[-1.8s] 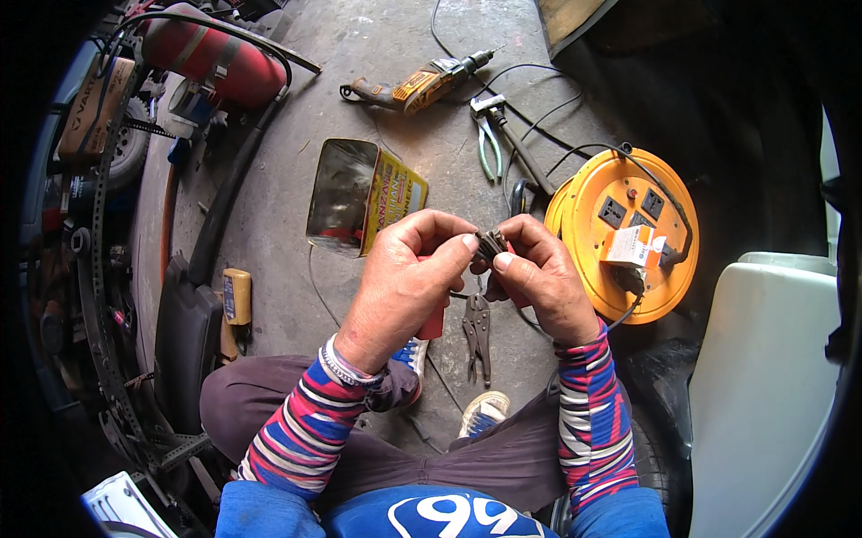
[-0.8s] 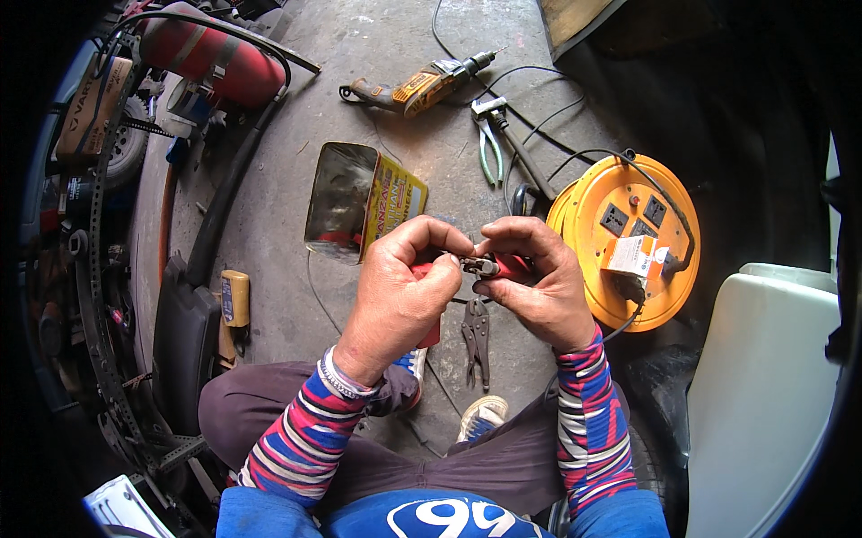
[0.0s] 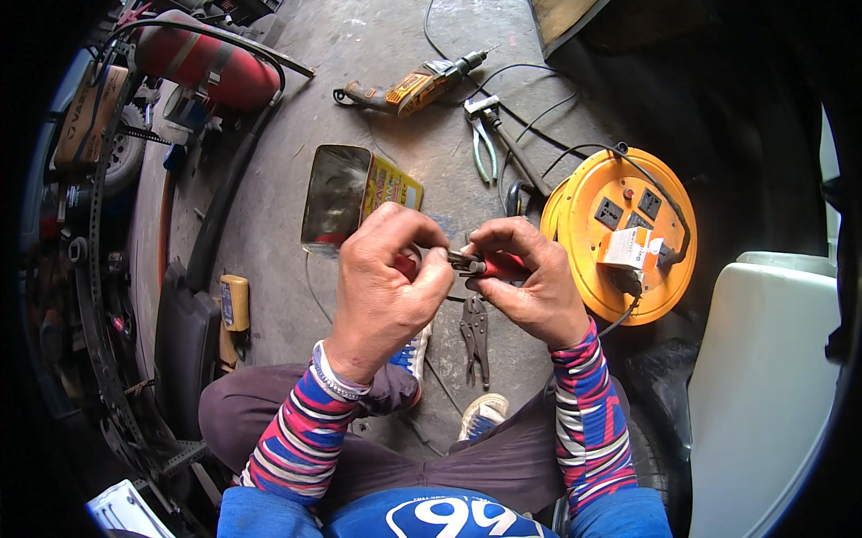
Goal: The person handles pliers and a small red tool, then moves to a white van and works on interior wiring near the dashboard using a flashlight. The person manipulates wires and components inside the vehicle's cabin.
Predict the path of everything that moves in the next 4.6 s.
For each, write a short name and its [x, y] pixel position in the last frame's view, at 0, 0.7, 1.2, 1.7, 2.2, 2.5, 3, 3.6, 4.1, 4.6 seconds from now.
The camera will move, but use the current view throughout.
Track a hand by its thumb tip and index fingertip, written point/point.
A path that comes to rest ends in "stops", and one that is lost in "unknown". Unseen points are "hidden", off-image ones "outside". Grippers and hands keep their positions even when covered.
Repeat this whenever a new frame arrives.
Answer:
red plastic bit case: [504, 266] [507, 285] [509, 299] [515, 279] [491, 298] [477, 317] [485, 301] [494, 283] [471, 287] [572, 247]
red plastic case lid: [405, 269] [403, 313] [414, 311] [437, 305] [440, 253] [445, 250] [469, 253] [494, 256] [463, 259] [577, 226]
thin metal bit: [457, 257] [459, 249] [469, 251] [527, 213] [507, 235] [492, 237] hidden hidden hidden [731, 240]
left hand: [432, 255]/[435, 248] [418, 234]/[422, 231] [444, 238]/[448, 237] [455, 233]/[462, 245] [432, 215]/[422, 191] [480, 250]/[480, 225] [476, 287]/[490, 248] [524, 321]/[519, 218] [497, 307]/[491, 225] [586, 267]/[605, 203]
right hand: [478, 283]/[476, 237] [517, 247]/[490, 257] [491, 254]/[475, 250] [534, 224]/[512, 238] [521, 232]/[489, 254] [530, 239]/[434, 276] [502, 232]/[433, 241] [519, 214]/[461, 224] [515, 236]/[509, 230] [712, 240]/[710, 213]

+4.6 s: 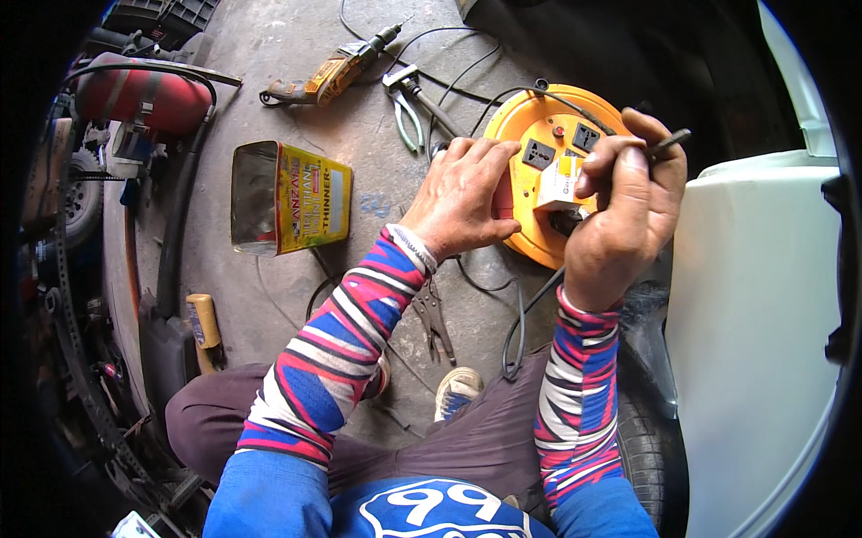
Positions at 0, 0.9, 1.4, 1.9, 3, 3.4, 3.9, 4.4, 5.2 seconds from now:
red plastic bit case: [502, 202] [418, 282] [401, 267] stops
red plastic case lid: [504, 179] [415, 272] [394, 247] stops
thin metal bit: [667, 143] [567, 156] [479, 192] [391, 234] hidden hidden hidden hidden hidden
metal locking pliers: [432, 317] [432, 317] [427, 309] [412, 413] hidden hidden hidden hidden hidden
left hand: [511, 219]/[516, 144] [430, 288]/[414, 258] [456, 330]/[413, 323] [434, 341]/[443, 350] [236, 418]/[310, 345] unknown
right hand: [639, 148]/[627, 114] [558, 172]/[536, 145] [565, 171]/[538, 168] [380, 238]/[376, 224] [659, 104]/[535, 153] unknown

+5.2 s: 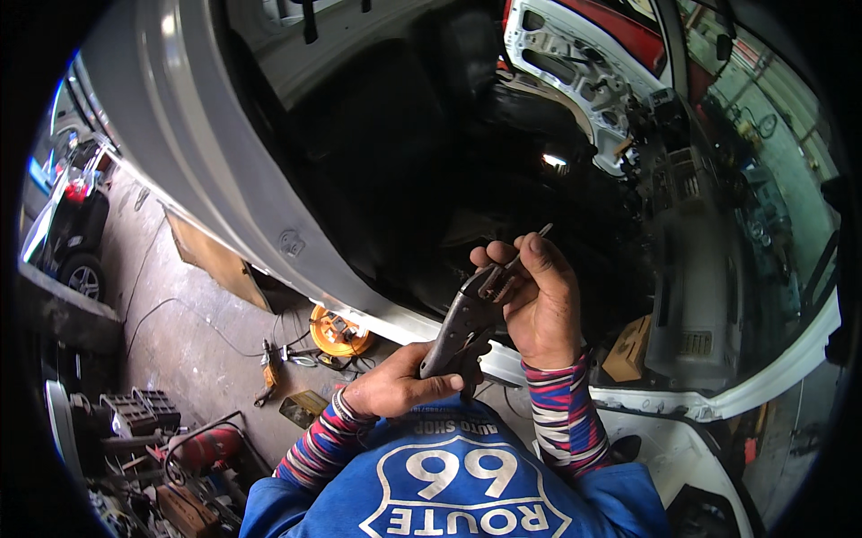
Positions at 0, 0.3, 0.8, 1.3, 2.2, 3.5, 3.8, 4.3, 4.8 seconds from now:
thin metal bit: [533, 242] [524, 213] hidden hidden hidden [557, 208] [552, 215] [546, 223] [546, 213]
metal locking pliers: [465, 327] [454, 308] [501, 371] [530, 374] [534, 371] [503, 289] [500, 296] [500, 303] [498, 292]
left hand: [466, 379]/[469, 367] [437, 363]/[457, 357] [466, 401]/[461, 415] [459, 421]/[449, 431] [468, 417]/[458, 411] [485, 363]/[501, 340] [481, 365]/[496, 345] [488, 366]/[494, 349] [487, 349]/[490, 334]
right hand: [540, 238]/[521, 240] [530, 217]/[503, 215] [591, 258]/[573, 266] [622, 270]/[608, 280] [611, 269]/[601, 275] [568, 201]/[542, 215] [557, 207]/[537, 220] [547, 213]/[538, 231] [546, 206]/[534, 222]

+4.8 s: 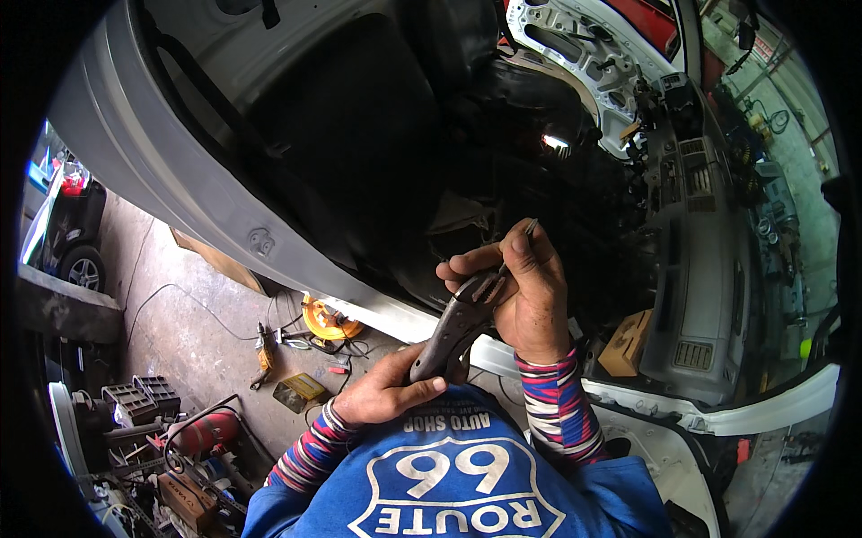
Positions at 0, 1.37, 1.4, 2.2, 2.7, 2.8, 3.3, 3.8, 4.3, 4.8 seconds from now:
thin metal bit: [523, 237] [519, 255] [528, 250] [627, 223] [592, 178] [590, 185] [572, 196] [557, 196] [553, 191] [550, 189]
metal locking pliers: [461, 327] [430, 366] [434, 360] [487, 314] [487, 300] [491, 294] [480, 298] [471, 296] stops
left hand: [449, 385]/[457, 362] [432, 423]/[430, 382] [435, 420]/[429, 383] [398, 359]/[384, 349] [403, 390]/[506, 360] [412, 386]/[503, 358] [428, 395]/[480, 364] [431, 382]/[476, 361] [430, 370]/[473, 347] [446, 367]/[471, 343]
right hand: [523, 229]/[507, 247] [491, 280]/[470, 290] [499, 275]/[476, 284] [603, 225]/[569, 232] [589, 183]/[542, 194] [594, 187]/[534, 193] [579, 202]/[492, 212] [559, 203]/[478, 234] [555, 196]/[483, 232] [553, 196]/[486, 235]

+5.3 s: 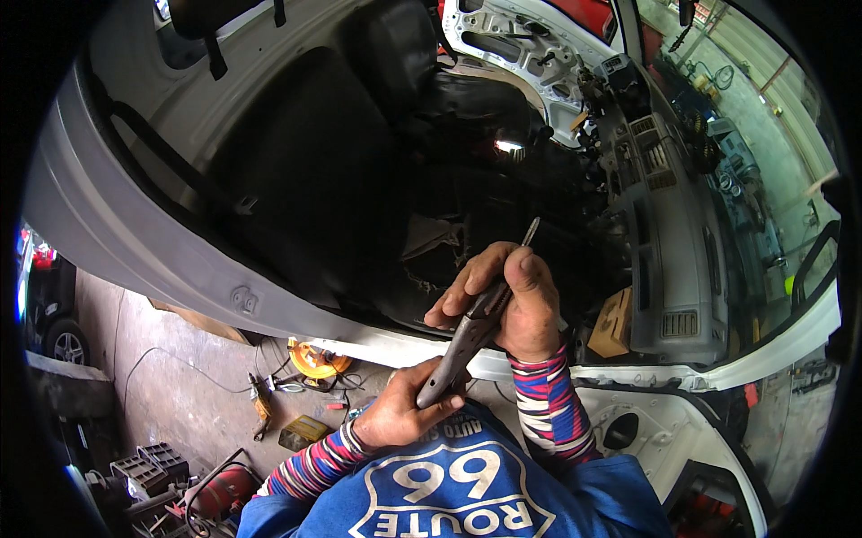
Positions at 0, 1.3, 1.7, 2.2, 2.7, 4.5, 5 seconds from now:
thin metal bit: [531, 233] [525, 284] [565, 299] hidden hidden hidden [487, 145]
metal locking pliers: [465, 339] [468, 338] [510, 349] [440, 300] [421, 207] [485, 166] [510, 154]
left hand: [465, 401]/[464, 381] [446, 384]/[443, 386] [488, 390]/[474, 397] [442, 320]/[434, 307] [419, 228]/[406, 214] unknown
right hand: [535, 251]/[472, 289] [518, 291]/[492, 288] [561, 306]/[538, 305] [490, 406]/[490, 407] [482, 454]/[482, 454] [494, 171]/[487, 175] [512, 152]/[504, 158]

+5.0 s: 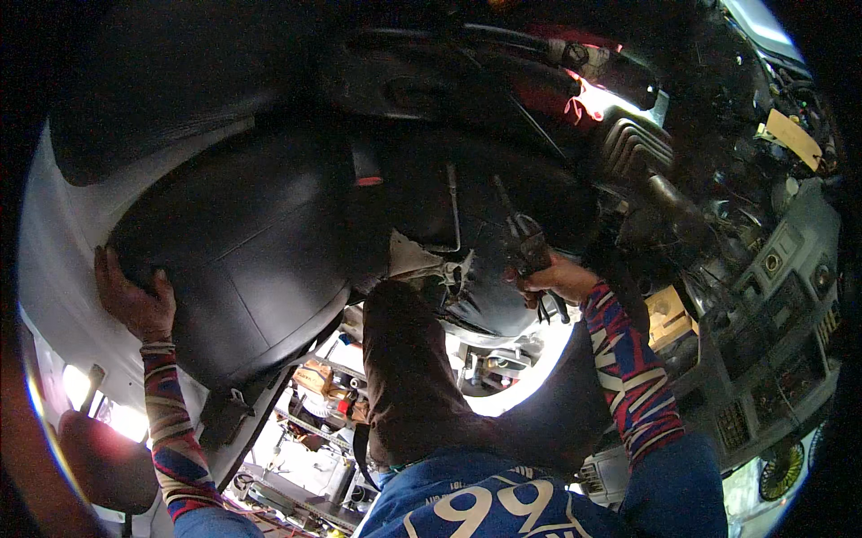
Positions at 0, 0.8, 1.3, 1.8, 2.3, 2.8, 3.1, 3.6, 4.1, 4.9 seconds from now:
thin metal bit: [502, 194] [486, 104] [713, 126] [829, 202] [787, 155] [807, 168] [809, 162] [808, 163] [812, 149] hidden
metal locking pliers: [531, 258] [516, 185] [641, 234] [793, 254] [762, 216] [774, 220] [775, 214] [767, 196] [764, 185] hidden
black flashlight: [593, 62] [593, 62] [593, 62] [598, 58] [667, 36] [679, 64] [652, 90] [703, 120] stops
left hand: [156, 262]/[107, 243] [141, 280]/[109, 267] [607, 289]/[585, 211] [602, 74]/[605, 46] [654, 53]/[661, 21] [643, 62]/[655, 33] [608, 75]/[625, 60] [655, 85]/[662, 42] [757, 255]/[765, 185] [757, 147]/[758, 140]
right hand: [522, 287]/[510, 271] [507, 238]/[490, 220] [604, 275]/[605, 219] [776, 261]/[769, 252] [755, 222]/[750, 233] [769, 220]/[753, 209] [767, 219]/[755, 207] [758, 200]/[755, 179] [791, 162]/[765, 147] [654, 194]/[721, 171]

